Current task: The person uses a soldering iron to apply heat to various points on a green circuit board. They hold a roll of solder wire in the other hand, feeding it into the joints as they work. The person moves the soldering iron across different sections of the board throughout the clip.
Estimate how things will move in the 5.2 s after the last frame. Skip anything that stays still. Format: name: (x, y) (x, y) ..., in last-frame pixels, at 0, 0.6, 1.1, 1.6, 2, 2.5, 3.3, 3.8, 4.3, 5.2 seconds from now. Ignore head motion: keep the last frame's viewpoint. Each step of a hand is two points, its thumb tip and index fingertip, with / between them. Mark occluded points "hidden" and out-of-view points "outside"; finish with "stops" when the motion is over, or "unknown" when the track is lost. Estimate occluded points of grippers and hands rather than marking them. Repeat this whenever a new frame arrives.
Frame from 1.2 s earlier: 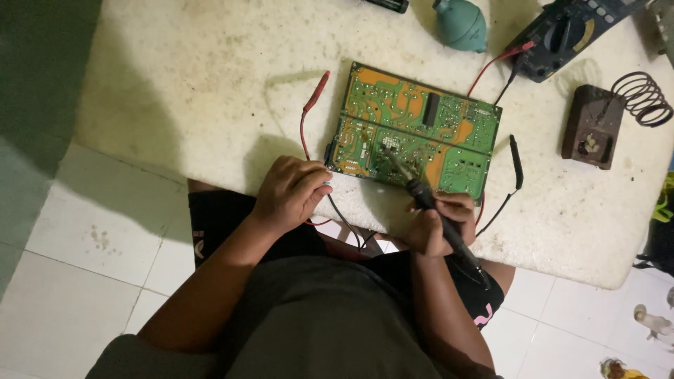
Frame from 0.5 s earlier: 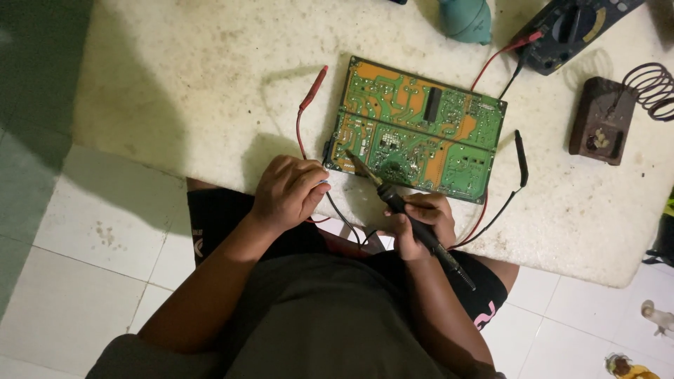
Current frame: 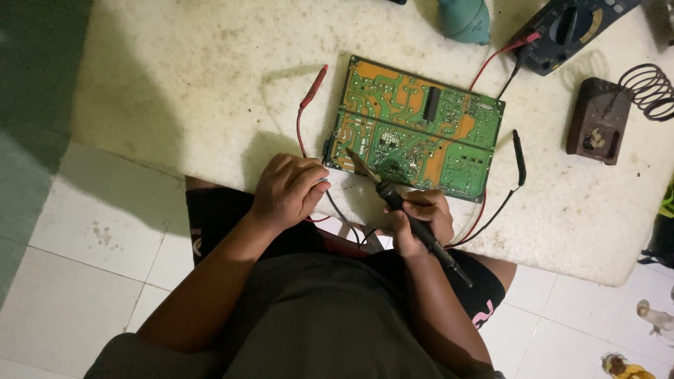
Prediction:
black soldering iron: (408, 215) (408, 215) (408, 215) (408, 214) (416, 215) (432, 210) (428, 160) (424, 155) stops
blue roll of solder wire: (316, 181) (317, 180) (317, 181) (317, 181) (311, 179) (290, 13) (328, 49) stops
left hand: (326, 186)/(328, 171) (327, 186)/(329, 172) (327, 184)/(328, 172) (327, 185)/(328, 172) (319, 183)/(321, 171) (308, 17)/(305, 2) (345, 56)/(352, 50) stops
right hand: (395, 210)/(402, 210) (396, 210)/(401, 210) (396, 211)/(403, 211) (395, 209)/(401, 211) (402, 210)/(407, 212) (431, 207)/(435, 206) (418, 148)/(427, 150) (410, 144)/(419, 144) stops

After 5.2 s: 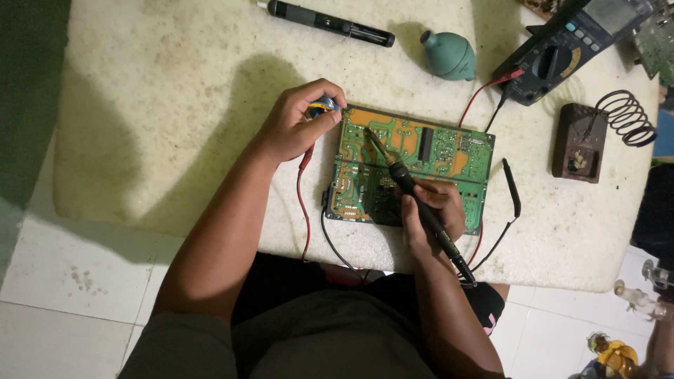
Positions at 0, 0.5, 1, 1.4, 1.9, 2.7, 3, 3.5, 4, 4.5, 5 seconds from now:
black soldering iron: (418, 201) (418, 201) (424, 206) (432, 212) (418, 230) (412, 231) (410, 231) (409, 233) (408, 233) (407, 233) (419, 231)
blue roll of solder wire: (321, 106) (321, 107) (319, 103) (288, 126) (340, 226) (349, 210) (349, 208) (349, 207) (349, 207) (349, 207) (343, 229)
left hand: (338, 112)/(345, 105) (338, 113)/(345, 106) (336, 110)/(343, 103) (306, 126)/(309, 111) (354, 221)/(352, 211) (361, 203)/(358, 191) (360, 201)/(358, 187) (360, 200)/(358, 183) (360, 199)/(358, 183) (359, 199)/(358, 184) (357, 221)/(350, 209)
right hand: (407, 195)/(415, 191) (408, 195)/(416, 190) (416, 200)/(424, 196) (425, 204)/(433, 203) (407, 225)/(418, 222) (405, 225)/(412, 225) (401, 226)/(408, 224) (398, 228)/(405, 226) (397, 227)/(405, 227) (396, 227)/(404, 227) (409, 229)/(419, 225)

